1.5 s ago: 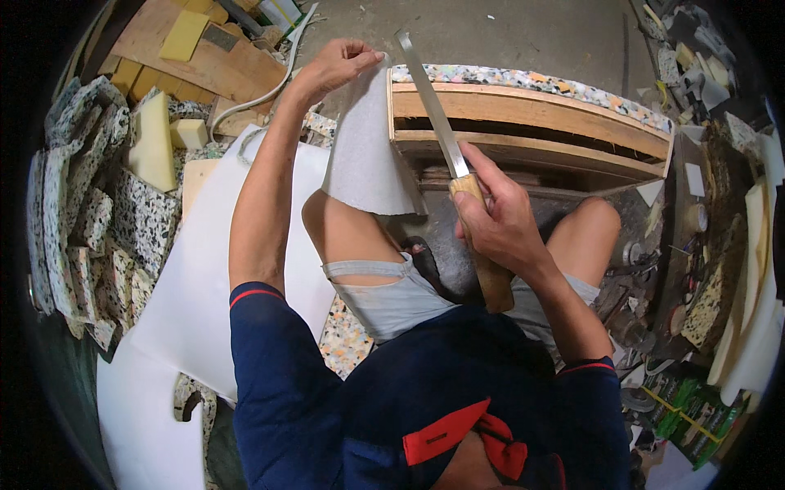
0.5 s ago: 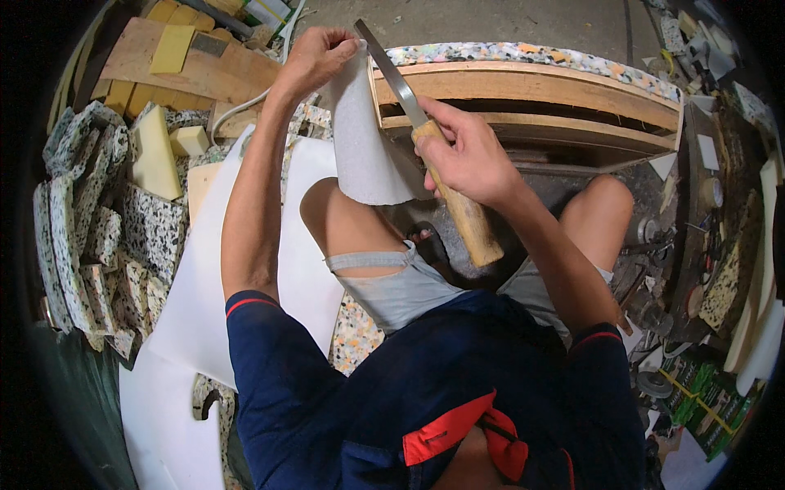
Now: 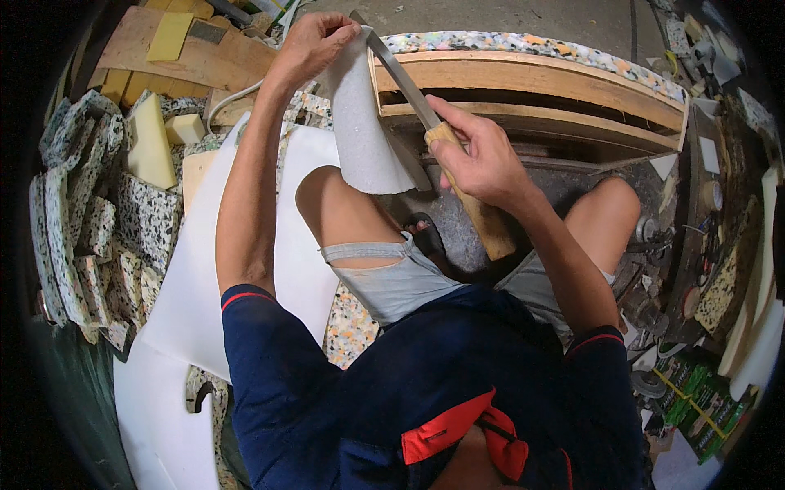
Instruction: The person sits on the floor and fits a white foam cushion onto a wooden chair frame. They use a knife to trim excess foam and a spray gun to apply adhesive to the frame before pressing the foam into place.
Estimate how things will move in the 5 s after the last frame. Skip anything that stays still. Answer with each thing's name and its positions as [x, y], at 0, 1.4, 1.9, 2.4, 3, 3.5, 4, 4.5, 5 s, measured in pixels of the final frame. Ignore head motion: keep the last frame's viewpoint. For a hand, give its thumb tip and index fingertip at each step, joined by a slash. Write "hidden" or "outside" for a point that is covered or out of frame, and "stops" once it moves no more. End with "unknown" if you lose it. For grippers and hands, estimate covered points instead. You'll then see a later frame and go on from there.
long knife with wooden handle: [434, 125] [468, 174] [473, 180] [478, 183] [477, 161] [471, 150] [442, 142] [428, 148] [424, 149]
large white foam sheet offcut: [365, 129] [346, 128] [345, 133] [341, 139] [348, 152] [395, 158] [339, 161] [353, 169] [352, 171]
left hand: [357, 28]/[351, 32] [333, 27]/[322, 33] [328, 28]/[316, 34] [324, 29]/[313, 34] [271, 90]/[268, 100] [351, 177]/[386, 179] [342, 193]/[304, 182] [372, 202]/[315, 192] [374, 210]/[313, 199]
right hand: [443, 151]/[435, 113] [490, 203]/[471, 159] [501, 211]/[478, 172] [509, 214]/[484, 176] [511, 192]/[497, 167] [508, 188]/[501, 166] [471, 177]/[468, 160] [454, 176]/[451, 160] [450, 175]/[445, 159]

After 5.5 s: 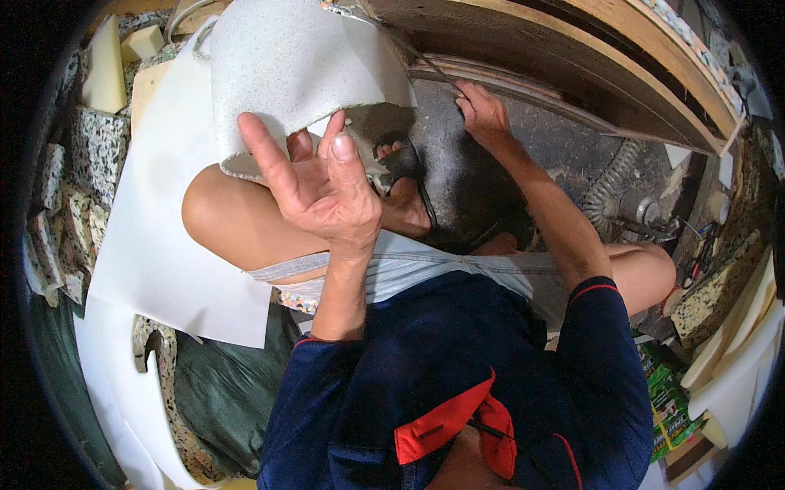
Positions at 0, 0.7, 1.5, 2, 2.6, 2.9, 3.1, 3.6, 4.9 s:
long knife with wooden handle: [423, 60] [423, 64] [456, 89] [450, 92] [457, 95] [454, 95] [464, 100] [455, 100] hidden
wooden chair frame padded with speckled foam: [574, 47] [574, 47] [574, 47] [574, 47] [574, 47] [574, 47] [574, 47] [574, 47] [558, 47]
large white foam sheet offcut: [297, 71] [282, 90] [270, 98] [264, 107] [255, 111] [254, 110] [244, 115] [233, 301] hidden
left hand: [334, 135]/[244, 118] [312, 158]/[234, 140] [286, 180]/[214, 163] [272, 189]/[206, 176] [263, 194]/[202, 183] [263, 192]/[200, 181] [251, 196]/[191, 184] [158, 339]/[153, 330] outside
right hand: [460, 99]/[458, 82] [456, 96]/[454, 81] [476, 106]/[475, 99] [474, 107]/[468, 98] [491, 115]/[481, 106] [484, 112]/[474, 104] [494, 120]/[486, 110] [497, 127]/[487, 109] [688, 107]/[679, 114]

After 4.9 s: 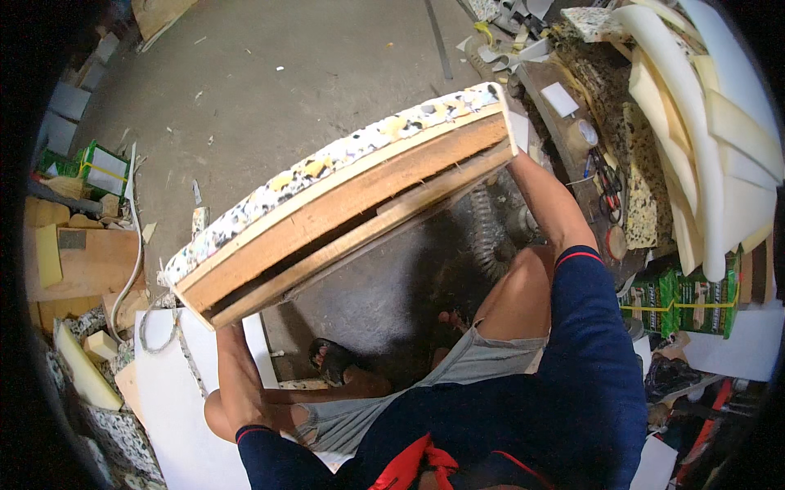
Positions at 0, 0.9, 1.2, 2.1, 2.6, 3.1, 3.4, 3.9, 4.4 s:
long knife with wooden handle: hidden hidden hidden [544, 140] [296, 338] [287, 343] [285, 343] [282, 339] [290, 329]
wooden chair frame padded with speckled foam: [350, 206] [375, 293] [332, 236] [324, 219] [309, 248] stops
left hand: [207, 261]/[226, 255] [221, 294]/[241, 281] [174, 262]/[196, 239] [182, 276]/[204, 259] [198, 345]/[200, 333] [205, 342]/[197, 337] stops
right hand: [477, 119]/[478, 132] [478, 151]/[477, 165] [487, 99]/[474, 105] [544, 125]/[546, 125] [334, 367]/[325, 345] [320, 363]/[309, 352] [319, 365]/[307, 351] [314, 359]/[301, 345] [315, 342]/[305, 331]

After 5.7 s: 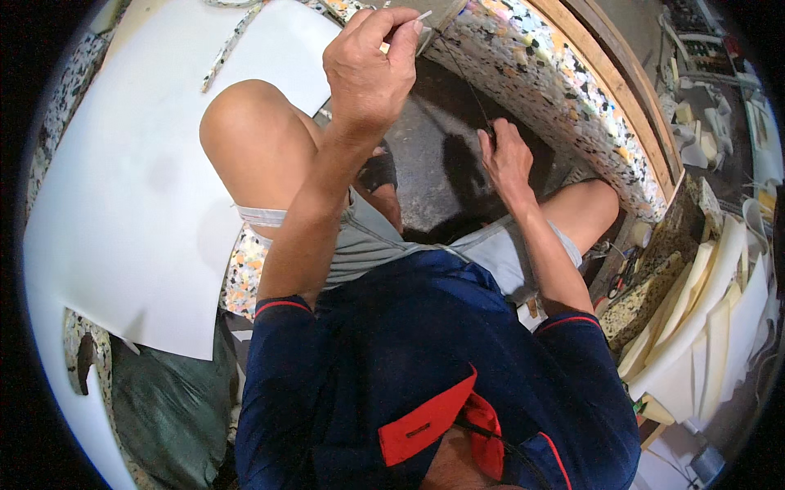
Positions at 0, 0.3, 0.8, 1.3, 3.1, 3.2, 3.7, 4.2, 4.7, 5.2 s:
long knife with wooden handle: [478, 104] [477, 106] [473, 106] [465, 111] [445, 110] [447, 113] [445, 111] [681, 216] [639, 212] [655, 146]
wooden chair frame padded with speckled foam: [564, 86] [564, 86] [564, 86] [564, 86] [564, 86] [564, 86] [564, 86] [564, 86] [551, 92] [547, 47]
long thin white foam strip: [426, 29] [421, 30] [416, 33] [405, 36] [386, 40] [385, 40] [366, 37] [400, 73] stops
left hand: [416, 23]/[410, 12] [407, 26]/[402, 15] [397, 25]/[393, 13] [377, 28]/[376, 19] [342, 22]/[337, 14] [338, 23]/[335, 16] [303, 23]/[296, 16] outside [392, 55]/[384, 24] outside
right hand: [481, 131]/[493, 126] [478, 130]/[490, 125] [473, 127]/[485, 123] [463, 125]/[473, 121] [450, 117]/[455, 110] [452, 120]/[457, 113] [457, 146]/[464, 142] [651, 216]/[668, 211] [619, 213]/[627, 204] [651, 135]/[656, 136]

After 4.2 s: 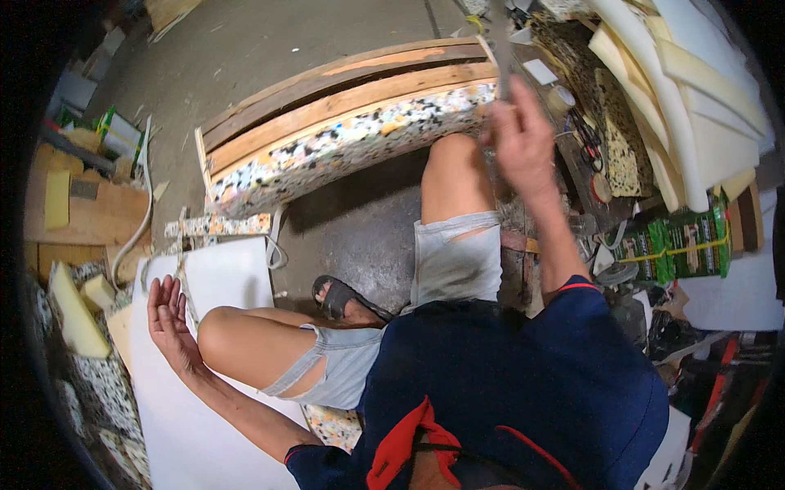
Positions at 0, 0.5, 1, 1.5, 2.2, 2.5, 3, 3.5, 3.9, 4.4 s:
long knife with wooden handle: [504, 80] [518, 104] [468, 49] [429, 109] [360, 253] stops
wooden chair frame padded with speckled foam: [350, 132] [359, 138] [333, 112] [354, 178] [368, 179] stops
short white foam strip: hidden hidden hidden [293, 231] [291, 247] [289, 249] [286, 251] [284, 257] stops
left hand: [162, 300]/[156, 279] [270, 230]/[247, 219] [234, 127]/[229, 145] [292, 244]/[298, 262] [292, 247]/[297, 255] [291, 249]/[295, 255] [287, 251]/[291, 258] [281, 257]/[286, 263] [285, 258]/[288, 264] [298, 267]/[299, 272]
right hand: [482, 120]/[494, 93] [506, 127]/[505, 112] [457, 47]/[461, 42] [423, 121]/[423, 110] [384, 261]/[373, 251] [381, 260]/[370, 250] stops

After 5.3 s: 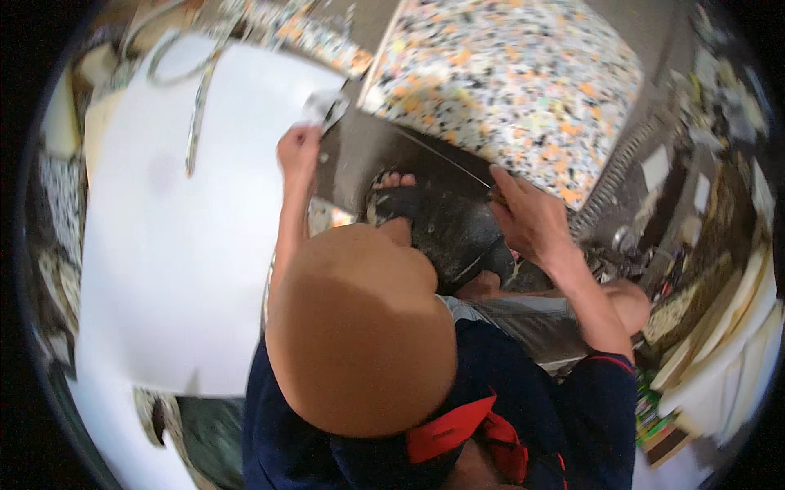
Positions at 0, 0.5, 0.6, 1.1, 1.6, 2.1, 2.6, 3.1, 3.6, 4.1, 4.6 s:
long knife with wooden handle: [486, 186] [684, 348] [640, 349] hidden hidden hidden hidden hidden hidden hidden hidden
wooden chair frame padded with speckled foam: [505, 80] [505, 80] [505, 80] [505, 80] [505, 80] [503, 66] [504, 64] [588, 12] [585, 48] [584, 45] [592, 53]
left hand: [314, 129]/[315, 137] [304, 209]/[306, 218] [302, 210]/[304, 219] [285, 218]/[288, 227] [349, 24]/[336, 38] outside outside outside outside outside outside
right hand: [502, 203]/[499, 169] [688, 345]/[693, 339] [628, 349]/[633, 345] [486, 337]/[495, 337] [692, 244]/[688, 241] [624, 81]/[607, 97] [631, 73]/[619, 100] [718, 128]/[697, 122] [710, 176]/[691, 161] [712, 176]/[697, 170] [707, 194]/[693, 189]

